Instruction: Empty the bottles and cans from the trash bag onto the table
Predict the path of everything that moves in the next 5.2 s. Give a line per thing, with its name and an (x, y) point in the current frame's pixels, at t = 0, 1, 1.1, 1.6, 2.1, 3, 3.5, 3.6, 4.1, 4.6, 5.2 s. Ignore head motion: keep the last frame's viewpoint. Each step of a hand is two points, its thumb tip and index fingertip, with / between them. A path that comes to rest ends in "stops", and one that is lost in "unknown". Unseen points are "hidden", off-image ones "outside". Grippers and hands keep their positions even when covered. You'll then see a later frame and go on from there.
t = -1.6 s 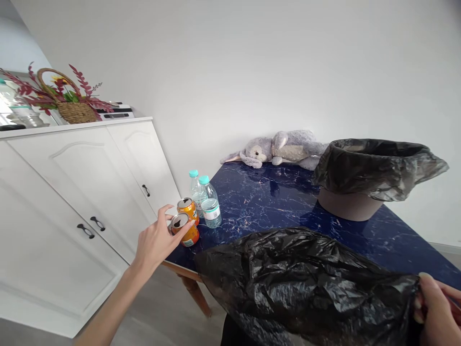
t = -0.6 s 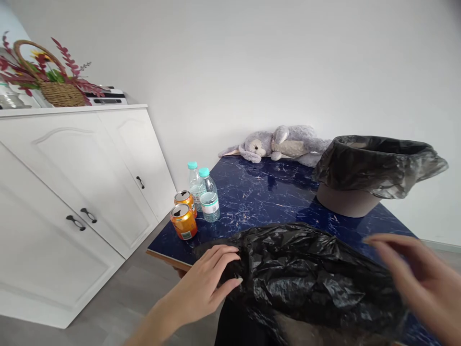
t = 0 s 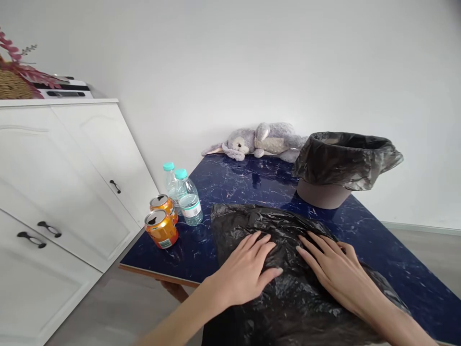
loose black trash bag: (288, 274) (295, 267) (296, 267) (281, 252) (290, 254) (273, 256) (275, 256) (275, 259) (301, 260) (352, 267) (337, 253)
left hand: (278, 272)/(277, 245) (234, 283)/(265, 278) (229, 285)/(260, 281) (221, 223)/(230, 217) (304, 263)/(307, 235) (224, 247)/(229, 227) (212, 233)/(216, 227) (211, 232)/(216, 227) (216, 232)/(221, 227) (322, 272)/(320, 234) (323, 270)/(319, 241)
right hand: (305, 258)/(297, 243) (361, 313)/(350, 266) (368, 330)/(357, 274) (386, 290)/(353, 267) (351, 276)/(345, 244) (314, 257)/(303, 233) (224, 299)/(223, 258) (233, 296)/(226, 265) (329, 265)/(307, 253) (381, 243)/(400, 230) (324, 269)/(322, 241)

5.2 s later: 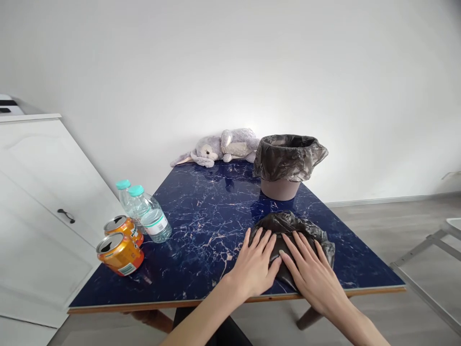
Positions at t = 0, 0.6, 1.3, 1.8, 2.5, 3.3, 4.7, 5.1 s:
loose black trash bag: (292, 242) (284, 252) (293, 260) (296, 263) (300, 257) (296, 251) (313, 224) (313, 224)
left hand: (282, 261)/(278, 235) (267, 273)/(266, 251) (296, 305)/(297, 265) (273, 249)/(280, 236) (307, 286)/(301, 249) (282, 269)/(289, 246) (234, 253)/(234, 235) (234, 252)/(234, 233)
right hand: (284, 260)/(281, 235) (304, 300)/(285, 276) (325, 314)/(301, 295) (338, 291)/(322, 268) (310, 247)/(305, 247) (276, 287)/(276, 254) (276, 245)/(270, 249) (264, 244)/(259, 249)

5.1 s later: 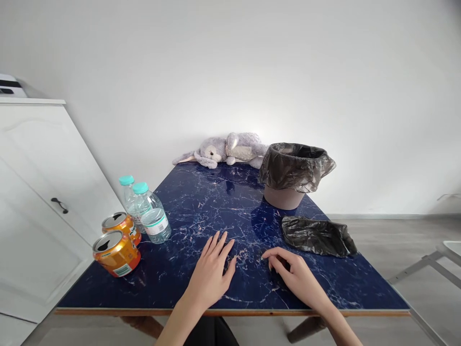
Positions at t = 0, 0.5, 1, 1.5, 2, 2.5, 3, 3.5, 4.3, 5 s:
gray-brown waste bin: (286, 192) (286, 192) (286, 192) (286, 192) (286, 192) (286, 192) (283, 190) (280, 191) (252, 234) (253, 237)
black bin liner: (295, 167) (295, 167) (295, 167) (295, 167) (295, 167) (295, 167) (289, 167) (284, 169) (255, 225) (261, 228)
left hand: (236, 260)/(237, 240) (236, 260)/(238, 238) (236, 259)/(237, 239) (235, 258)/(236, 239) (235, 259)/(235, 240) (234, 259)/(234, 241) (232, 258)/(234, 242) (231, 259)/(233, 243) (209, 244)/(207, 227) (211, 245)/(211, 232)
right hand: (269, 255)/(262, 260) (269, 254)/(262, 260) (272, 255)/(263, 260) (273, 255)/(264, 260) (272, 256)/(264, 260) (269, 255)/(262, 260) (297, 177)/(295, 160) (293, 169)/(293, 162) (310, 225)/(299, 202) (294, 259)/(291, 263)

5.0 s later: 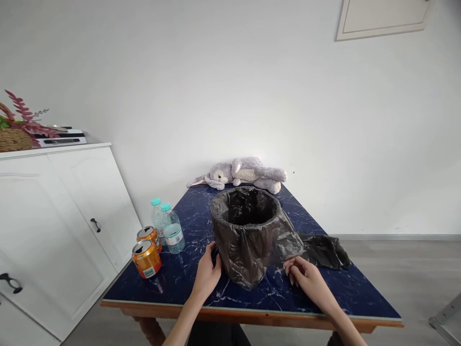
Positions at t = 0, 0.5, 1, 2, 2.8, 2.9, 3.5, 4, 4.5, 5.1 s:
orange soda can: (147, 259) (147, 259) (147, 259) (147, 259) (147, 259) (147, 259) (147, 259) (147, 259) (149, 264) (154, 267)
clear water bottle with teal cap: (172, 231) (175, 233) (183, 232) (222, 219) stops
clear water bottle with teal cap: (158, 219) (158, 219) (158, 219) (158, 219) (168, 223) (170, 221) (257, 206) hidden hidden hidden
left hand: (219, 252)/(219, 242) (175, 214)/(172, 203) (184, 210)/(187, 202) (221, 194)/(224, 192) (168, 203)/(168, 198) (172, 200)/(172, 194) (248, 207)/(261, 193) (170, 211)/(166, 198) (164, 243)/(147, 223) (167, 248)/(156, 225)

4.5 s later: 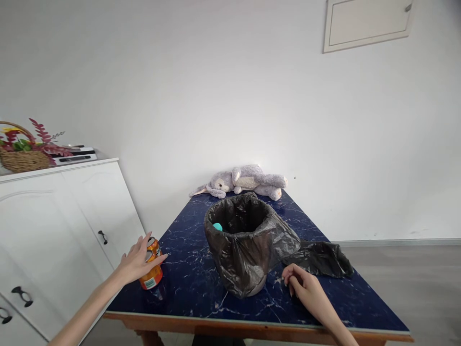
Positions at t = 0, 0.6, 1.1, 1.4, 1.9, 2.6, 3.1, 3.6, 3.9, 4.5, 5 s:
orange soda can: (151, 275) (154, 278) (165, 275) (178, 269) (184, 266) (172, 231) (241, 223) stops
orange soda can: (153, 249) (159, 250) (169, 247) (183, 243) (189, 242) (191, 248) (191, 248) (190, 243) (195, 194) (244, 224) (244, 224)
left hand: (165, 253)/(150, 234) (168, 258)/(159, 235) (177, 256)/(171, 235) (190, 253)/(187, 229) (195, 252)/(191, 227) (179, 231)/(167, 203) (218, 200)/(214, 188) (199, 238)/(195, 227) (193, 193)/(186, 184) (223, 198)/(225, 195) (212, 220)/(213, 217)
right hand: (288, 277)/(284, 280) (288, 277)/(284, 280) (289, 278)/(284, 281) (288, 278)/(284, 281) (288, 277)/(284, 280) (288, 276)/(284, 279) (288, 276)/(283, 278) (289, 275)/(283, 277) (288, 275)/(284, 278) (288, 275)/(283, 278) (285, 265)/(280, 263)

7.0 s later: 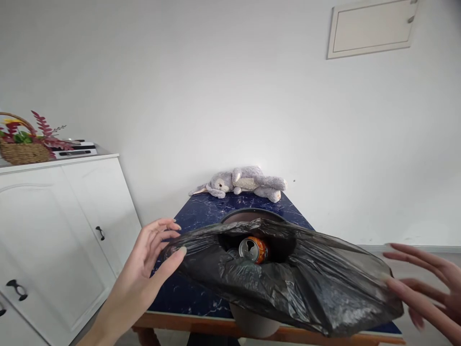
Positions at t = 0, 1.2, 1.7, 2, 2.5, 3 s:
black bin liner: (285, 277) (292, 284) (282, 283) (279, 244) (260, 231) (254, 235)
left hand: (177, 241)/(174, 225) (160, 276)/(164, 271) (222, 297)/(221, 261) (219, 227)/(228, 209) (218, 188)/(219, 200) (264, 211)/(258, 206)

